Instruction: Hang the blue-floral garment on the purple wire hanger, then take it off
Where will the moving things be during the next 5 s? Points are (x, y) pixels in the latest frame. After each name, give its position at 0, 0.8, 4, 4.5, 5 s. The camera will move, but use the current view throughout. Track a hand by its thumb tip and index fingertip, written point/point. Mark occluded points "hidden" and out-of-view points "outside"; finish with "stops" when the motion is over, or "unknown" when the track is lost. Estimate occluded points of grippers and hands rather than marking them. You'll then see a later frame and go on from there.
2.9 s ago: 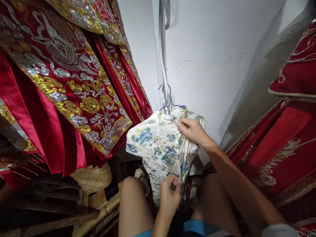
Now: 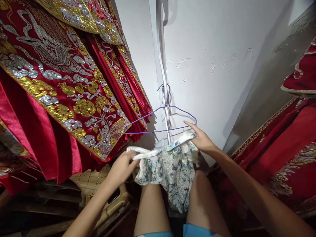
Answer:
white garment with blue floral print: (170, 168) (165, 162) (159, 165) (150, 165) (157, 164)
left hand: (140, 159)/(140, 162) (129, 145)/(128, 151) unknown
right hand: (188, 139)/(181, 126) (190, 135)/(190, 136) (184, 174)/(185, 177) (173, 178)/(178, 196) (176, 178)/(179, 187)

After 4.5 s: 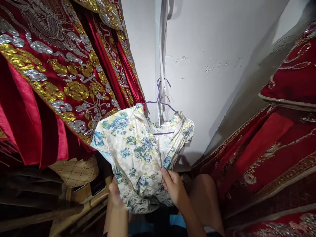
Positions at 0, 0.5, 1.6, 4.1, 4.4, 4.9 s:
white garment with blue floral print: (141, 157) (147, 156) (159, 142) (170, 179) (154, 161) (160, 153)
left hand: (125, 174)/(132, 165) (152, 179)/(151, 170) (173, 175)/(171, 181) (153, 181)/(146, 180) (128, 146)/(129, 147) (130, 133)/(132, 134)
right hand: (162, 169)/(164, 185) (164, 169)/(166, 177) (170, 116)/(169, 120) (187, 156)/(188, 158) (179, 125)/(175, 118) (185, 126)/(189, 129)

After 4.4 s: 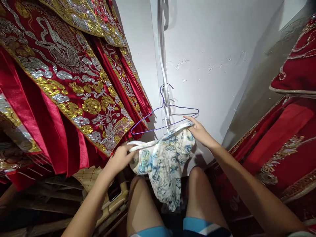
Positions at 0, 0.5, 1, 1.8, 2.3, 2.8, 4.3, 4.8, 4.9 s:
white garment with blue floral print: (165, 163) (171, 155) (172, 159) (172, 157) (187, 152) (178, 150) (149, 180) (172, 146) (170, 148)
purple wire hanger: (165, 115) (165, 115) (174, 117) (171, 116) (169, 114) (169, 114) (147, 155) (173, 103) (167, 107)
left hand: (140, 150)/(140, 151) (141, 138)/(142, 138) (141, 137)/(141, 141) (140, 126)/(145, 125) (149, 121)/(151, 118) (141, 126)/(142, 129) unknown
right hand: (187, 126)/(183, 119) (193, 126)/(198, 129) (193, 130)/(197, 133) (200, 126)/(202, 113) unknown

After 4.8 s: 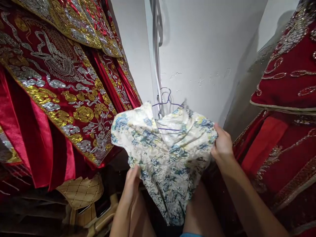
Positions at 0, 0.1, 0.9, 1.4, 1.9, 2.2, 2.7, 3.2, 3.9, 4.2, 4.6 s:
white garment with blue floral print: (165, 155) (164, 158) (150, 161) (164, 148) (156, 154) (160, 152) (165, 150) (167, 156) (177, 188) (170, 209) (161, 176)
purple wire hanger: (165, 113) (160, 117) (163, 121) stops
left hand: (136, 164)/(140, 159) (144, 168)/(142, 163) (150, 184)/(150, 180) (168, 184)/(169, 184) (169, 185)/(168, 190) (159, 162)/(162, 158) (140, 120)/(142, 121) (137, 157)/(138, 159) (173, 178)/(177, 179) (156, 187)/(164, 183) (143, 186)/(142, 193)
right hand: (215, 122)/(213, 126) (209, 126)/(206, 128) (169, 168)/(171, 178) (166, 184)/(170, 194) (168, 121)/(169, 125) (167, 129)/(167, 133) (165, 141)/(168, 146) (179, 158)/(182, 167) (180, 172)/(171, 178) (169, 212)/(165, 201) (176, 145)/(173, 131)

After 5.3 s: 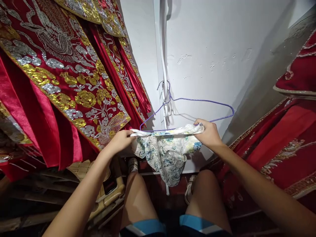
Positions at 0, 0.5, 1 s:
white garment with blue floral print: (168, 150) (169, 159) (164, 159)
purple wire hanger: (179, 110) (177, 113) (173, 114)
left hand: (136, 137)/(136, 141) (140, 129)/(143, 129) (142, 116)/(151, 113)
right hand: (195, 131)/(197, 131) (196, 136)/(196, 136) (187, 136)/(187, 138)

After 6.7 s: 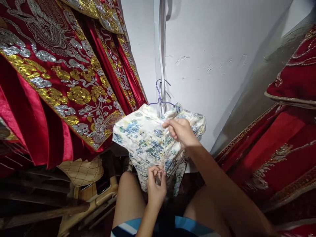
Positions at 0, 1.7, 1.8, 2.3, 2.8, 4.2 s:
white garment with blue floral print: (158, 142) (160, 143) (163, 146) (172, 169) (168, 203) (155, 156)
purple wire hanger: (161, 104) (161, 104) (161, 104) (161, 104) (161, 104) (164, 117)
left hand: (164, 175)/(160, 176) (115, 138)/(118, 139) (126, 149)/(128, 147) (159, 160)/(161, 163) (167, 175)/(175, 171) (134, 127)/(128, 138)
right hand: (168, 125)/(166, 131) (166, 161)/(165, 168) (165, 163)/(164, 170) (178, 163)/(179, 173) (170, 178)/(163, 195) (177, 132)/(177, 136)

